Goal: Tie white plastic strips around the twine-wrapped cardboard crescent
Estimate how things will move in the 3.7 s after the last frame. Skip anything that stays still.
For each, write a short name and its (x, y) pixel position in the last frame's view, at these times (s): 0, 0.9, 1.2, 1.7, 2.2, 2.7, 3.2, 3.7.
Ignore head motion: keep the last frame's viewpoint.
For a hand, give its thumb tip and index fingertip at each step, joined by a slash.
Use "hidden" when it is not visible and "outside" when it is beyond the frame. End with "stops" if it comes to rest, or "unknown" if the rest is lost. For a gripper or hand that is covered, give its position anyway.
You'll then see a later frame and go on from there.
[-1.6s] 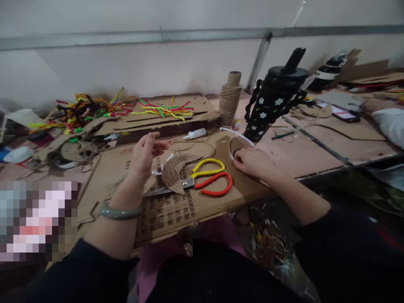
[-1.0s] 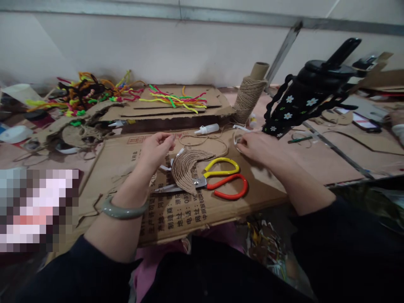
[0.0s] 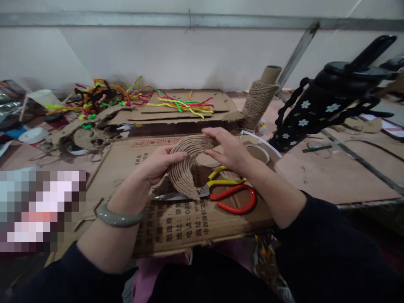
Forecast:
twine-wrapped cardboard crescent: (181, 164) (188, 160) (186, 159) (180, 154) (172, 149) (166, 144) (168, 152) (172, 155)
left hand: (191, 154)/(191, 151) (197, 156)/(195, 151) (196, 156)/(195, 152) (188, 149)/(185, 145) (178, 141)/(174, 141) (171, 137)/(168, 135) stops
right hand: (205, 150)/(201, 133) (194, 149)/(200, 152) (194, 150)/(199, 158) (193, 159)/(200, 167) (199, 147)/(206, 161) (198, 148)/(205, 162) (201, 152)/(208, 162) (203, 151)/(209, 162)

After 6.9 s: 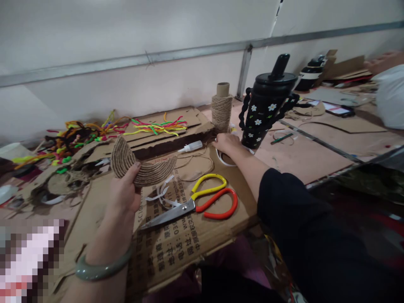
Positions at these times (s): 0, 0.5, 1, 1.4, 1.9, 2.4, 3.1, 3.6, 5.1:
twine-wrapped cardboard crescent: hidden (138, 172) (160, 198) (161, 204) (161, 204) (161, 204) (168, 203) (167, 192) (155, 174)
short white plastic strip: hidden hidden (204, 147) (183, 169) (178, 179) (178, 172) (181, 178) (178, 174) (184, 147)
coil of white plastic strip: (227, 155) (228, 155) (229, 158) (224, 159) (217, 160) stops
right hand: (214, 142)/(218, 141) (216, 145)/(218, 144) (207, 149)/(206, 151) (187, 172)/(189, 172) (181, 180)/(184, 181) (184, 173)/(186, 176) (188, 179)/(187, 181) (184, 175)/(185, 177) (189, 148)/(191, 153)

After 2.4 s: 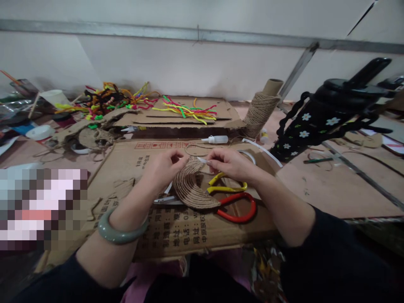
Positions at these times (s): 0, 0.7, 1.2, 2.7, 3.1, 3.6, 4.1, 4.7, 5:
twine-wrapped cardboard crescent: (186, 184) (189, 187) (195, 177) (204, 154) (203, 153) (204, 154) stops
short white plastic strip: (201, 160) (202, 167) (200, 162) (220, 136) (199, 153) (199, 154) (201, 157) (200, 156) (199, 154)
left hand: (188, 159)/(185, 161) (187, 163)/(180, 164) (188, 159)/(186, 160) (190, 151)/(185, 149) (198, 155)/(194, 152) (201, 156)/(195, 154) (203, 157)/(198, 155) (201, 156)/(196, 157) (199, 155)/(192, 155)
right hand: (208, 164)/(209, 167) (209, 170)/(208, 172) (206, 165)/(206, 167) (225, 139)/(225, 145) (207, 155)/(204, 158) stops

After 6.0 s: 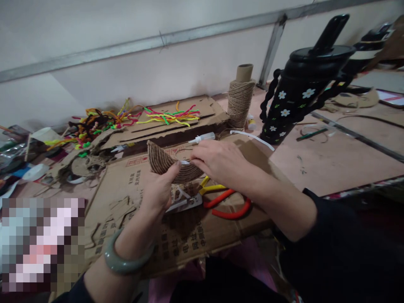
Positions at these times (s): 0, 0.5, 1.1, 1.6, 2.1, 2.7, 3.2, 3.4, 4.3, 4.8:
twine-wrapped cardboard crescent: (170, 167) (173, 168) (173, 166) (166, 159) (172, 161) (171, 161) (157, 157) (153, 157) (175, 185) (171, 181)
short white plastic strip: (185, 162) (188, 165) (190, 167) (179, 158) (183, 161) (188, 167) (178, 159) (176, 156) (188, 178) (182, 175)
left hand: (183, 161)/(177, 163) (185, 165)/(182, 164) (185, 167)/(182, 168) (183, 162)/(170, 155) (186, 165)/(171, 155) (185, 164)/(171, 154) (170, 158)/(158, 151) (166, 156)/(154, 152) (173, 182)/(182, 173) (175, 171)/(180, 164)
right hand: (193, 158)/(195, 160) (198, 160)/(199, 163) (197, 164)/(197, 169) (189, 161)/(187, 164) (188, 164)/(188, 168) (192, 167)/(193, 172) (190, 160)/(193, 165) (193, 155)/(194, 159) (200, 152)/(190, 151) (206, 157)/(201, 155)

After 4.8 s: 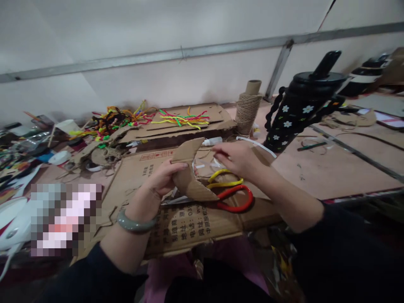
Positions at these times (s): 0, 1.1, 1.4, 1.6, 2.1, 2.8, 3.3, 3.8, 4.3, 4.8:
twine-wrapped cardboard crescent: (185, 173) (175, 169) (177, 171) (179, 173) (181, 175) (181, 176) (178, 169) (179, 166) (179, 160) (179, 152)
scissors with red and yellow handles: (203, 191) (262, 170) (250, 162) (242, 157) (231, 153) (230, 154) (251, 152) (250, 159) stops
short white plastic strip: (194, 168) (183, 159) (185, 160) (188, 162) (190, 163) (190, 164) hidden hidden hidden hidden
left hand: (190, 164)/(193, 159) (179, 158)/(181, 155) (182, 159)/(183, 154) (185, 160)/(186, 154) (188, 162)/(188, 156) (188, 162)/(189, 156) (183, 157)/(184, 151) (183, 156)/(181, 151) (182, 151)/(181, 147) (179, 155)/(181, 152)
right hand: (216, 156)/(211, 154) (263, 188)/(259, 169) unknown

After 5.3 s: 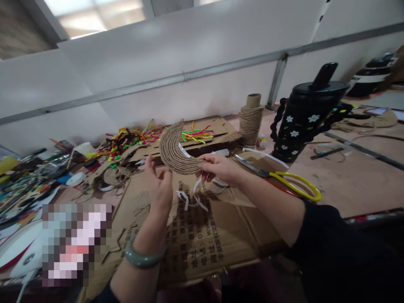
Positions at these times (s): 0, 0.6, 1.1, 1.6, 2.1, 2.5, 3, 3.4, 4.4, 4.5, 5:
twine-wrapped cardboard crescent: (173, 154) (183, 176) (187, 178) (189, 180) (189, 184) (177, 177) (180, 170) (184, 172) (188, 175) stops
short white plastic strip: (184, 151) (193, 174) (197, 177) (198, 179) (199, 183) (188, 174) (189, 168) (192, 170) (197, 174) stops
left hand: (171, 167)/(154, 153) (192, 172)/(191, 169) (195, 174)/(195, 171) (198, 176)/(197, 172) (195, 175)/(193, 172) (183, 168)/(180, 167) (190, 173)/(188, 169) (194, 176)/(192, 171) (198, 180)/(197, 175) stops
right hand: (197, 168)/(194, 167) (193, 171)/(193, 173) (193, 170)/(195, 175) (194, 171)/(197, 174) (194, 176)/(197, 181) (195, 183)/(201, 187) (193, 175)/(196, 180) (194, 178)/(201, 183) (198, 183)/(201, 185) (197, 178)/(200, 181) (196, 173)/(200, 177)

